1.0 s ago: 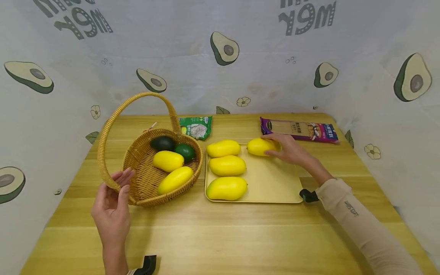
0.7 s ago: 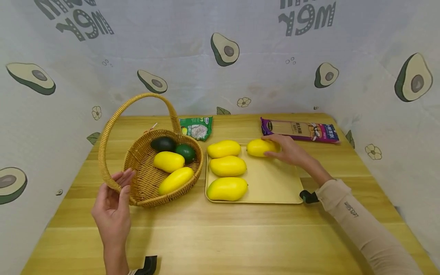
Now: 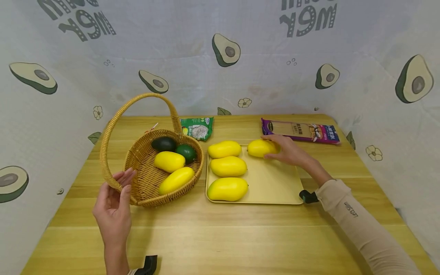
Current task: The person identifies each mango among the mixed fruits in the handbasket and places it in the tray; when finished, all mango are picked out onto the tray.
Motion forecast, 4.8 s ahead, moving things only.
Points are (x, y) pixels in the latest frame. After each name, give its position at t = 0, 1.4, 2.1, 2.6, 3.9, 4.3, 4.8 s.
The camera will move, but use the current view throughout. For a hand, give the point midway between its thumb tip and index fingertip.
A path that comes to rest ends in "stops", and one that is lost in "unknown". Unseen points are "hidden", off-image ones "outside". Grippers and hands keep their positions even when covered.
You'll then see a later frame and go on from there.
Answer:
yellow mango: (170, 161) (170, 161) (152, 158) (152, 159) (156, 156) (165, 158) (187, 163)
yellow mango: (177, 180) (161, 176) stops
right hand: (272, 148) (180, 186) (153, 153) (152, 157) (158, 154) (168, 156) (195, 159)

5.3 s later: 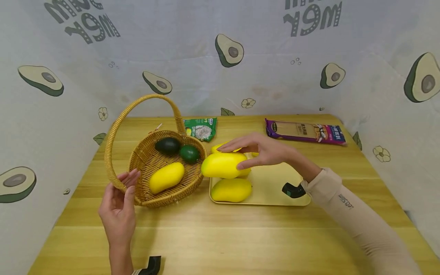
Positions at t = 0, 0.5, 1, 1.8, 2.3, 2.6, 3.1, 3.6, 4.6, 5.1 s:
yellow mango: (225, 165) (255, 162) (272, 168) (272, 167) (270, 167) (271, 166) (270, 171) (270, 168) stops
right hand: (237, 161) (273, 158) (291, 159) (290, 161) (290, 160) (290, 160) (292, 167) (289, 168) (293, 151) (231, 161)

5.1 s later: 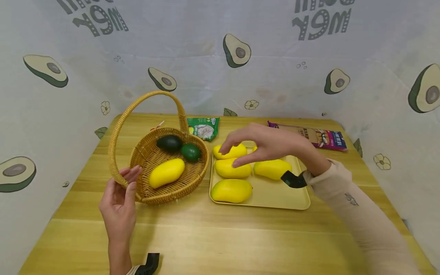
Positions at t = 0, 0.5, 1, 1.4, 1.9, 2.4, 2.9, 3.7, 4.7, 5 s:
yellow mango: (167, 173) (167, 173) (167, 173) (167, 173) (165, 172) (165, 172) (165, 172) (165, 171) (195, 161) (221, 160)
right hand: (236, 161) (165, 166) (153, 166) (157, 167) (162, 167) (164, 167) (165, 167) (167, 166) (203, 156) (230, 155)

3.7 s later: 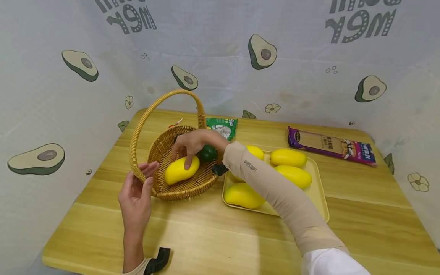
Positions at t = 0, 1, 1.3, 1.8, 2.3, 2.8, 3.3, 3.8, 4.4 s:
yellow mango: (182, 170) (214, 162) (240, 164) (270, 181) (291, 195) (294, 204) stops
right hand: (185, 165) (222, 159) (249, 160) (283, 177) (305, 193) (310, 202) (308, 199) (311, 198) (315, 200)

